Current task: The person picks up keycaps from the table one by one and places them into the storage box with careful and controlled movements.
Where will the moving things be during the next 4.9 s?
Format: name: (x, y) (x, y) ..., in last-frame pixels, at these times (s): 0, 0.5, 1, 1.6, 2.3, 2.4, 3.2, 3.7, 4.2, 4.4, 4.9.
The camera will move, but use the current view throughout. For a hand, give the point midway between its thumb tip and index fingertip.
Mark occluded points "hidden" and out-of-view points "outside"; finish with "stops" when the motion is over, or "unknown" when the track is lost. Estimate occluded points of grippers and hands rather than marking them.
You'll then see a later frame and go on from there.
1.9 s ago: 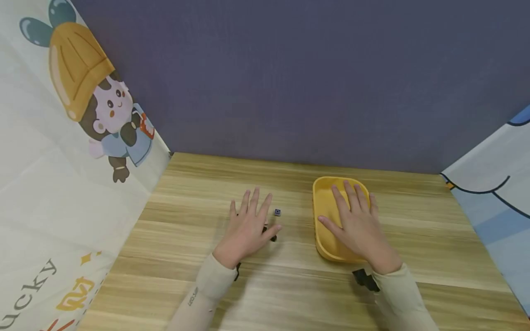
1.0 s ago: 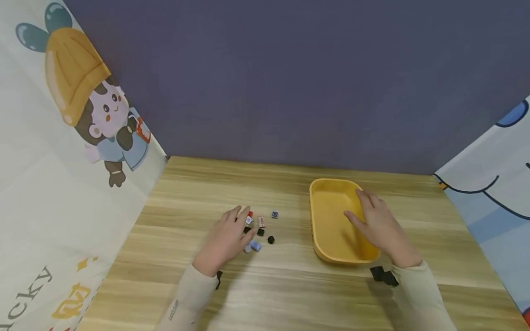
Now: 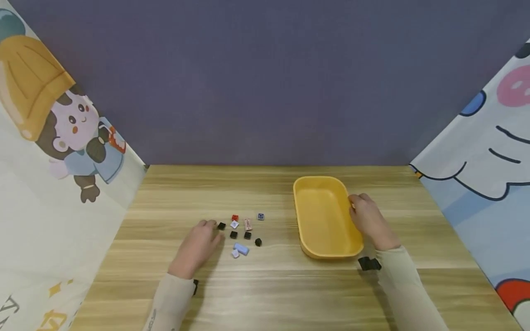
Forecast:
black keycap: (221, 225) (221, 226) (222, 224) (242, 215) (290, 212) (300, 214) (303, 224) (304, 230) stops
left hand: (221, 231) (221, 233) (222, 233) (240, 221) (289, 217) (298, 220) (312, 220) (300, 217) (264, 213) (253, 214) (259, 218)

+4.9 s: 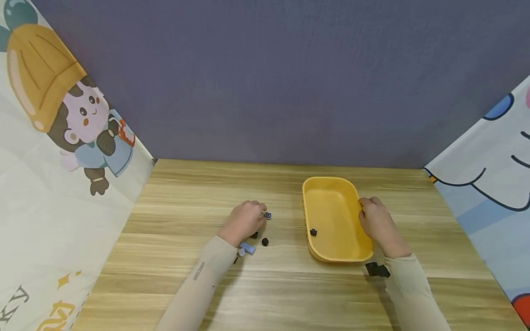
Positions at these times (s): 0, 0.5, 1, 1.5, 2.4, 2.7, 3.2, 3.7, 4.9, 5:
dark blue keycap: (268, 216) (268, 216) (271, 213) (297, 205) (326, 227) (335, 226) stops
left hand: (266, 218) (267, 217) (269, 215) (299, 207) (331, 217) (325, 216) (297, 214) (259, 212) (255, 226) (255, 226)

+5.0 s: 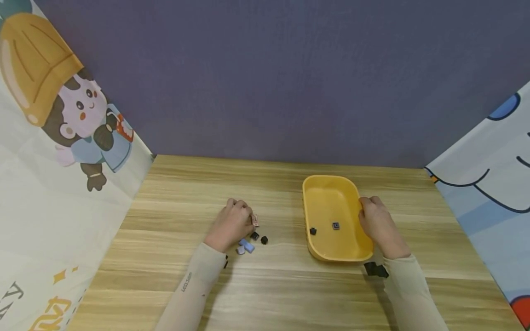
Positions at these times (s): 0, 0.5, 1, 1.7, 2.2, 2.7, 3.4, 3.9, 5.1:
long pink keycap: (254, 221) (256, 217) (270, 213) (321, 214) (332, 219) (326, 223) (318, 229) stops
left hand: (254, 224) (256, 221) (270, 214) (322, 215) (331, 222) (334, 221) (317, 220) (285, 218) (238, 228)

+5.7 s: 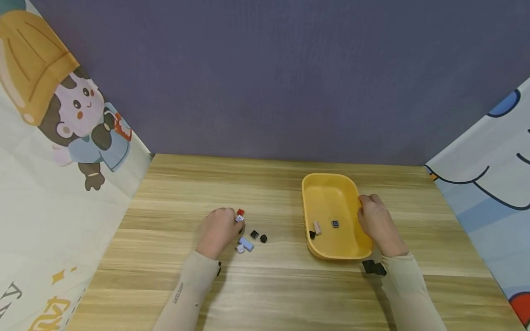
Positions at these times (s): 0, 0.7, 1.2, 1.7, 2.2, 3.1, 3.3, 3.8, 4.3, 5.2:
white square keycap: (239, 218) (240, 218) (240, 217) (261, 207) (314, 217) (326, 248) stops
left hand: (240, 228) (238, 227) (237, 226) (261, 214) (310, 224) (329, 230) (319, 226) (275, 209) (236, 212) (240, 220)

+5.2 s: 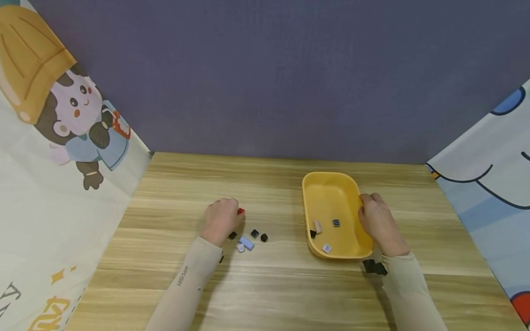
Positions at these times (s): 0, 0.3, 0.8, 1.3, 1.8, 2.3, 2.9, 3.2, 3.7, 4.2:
red keycap: (240, 211) (240, 211) (246, 209) (271, 206) (316, 214) (326, 219) (331, 225) stops
left hand: (240, 219) (240, 219) (244, 218) (269, 214) (315, 222) (328, 223) (310, 215) (287, 211) (259, 223) (245, 248)

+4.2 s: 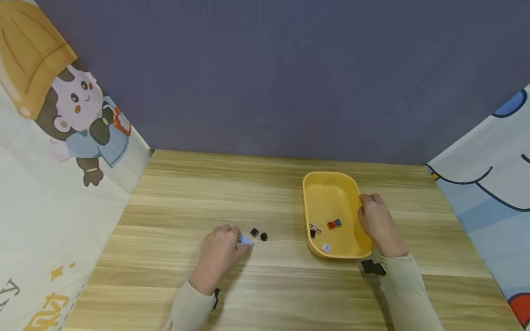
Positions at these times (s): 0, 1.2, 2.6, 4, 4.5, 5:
white rounded keycap: hidden (240, 244) (298, 213) (333, 216) stops
left hand: (245, 246) (240, 251) (297, 218) (285, 206) (251, 224) (253, 239)

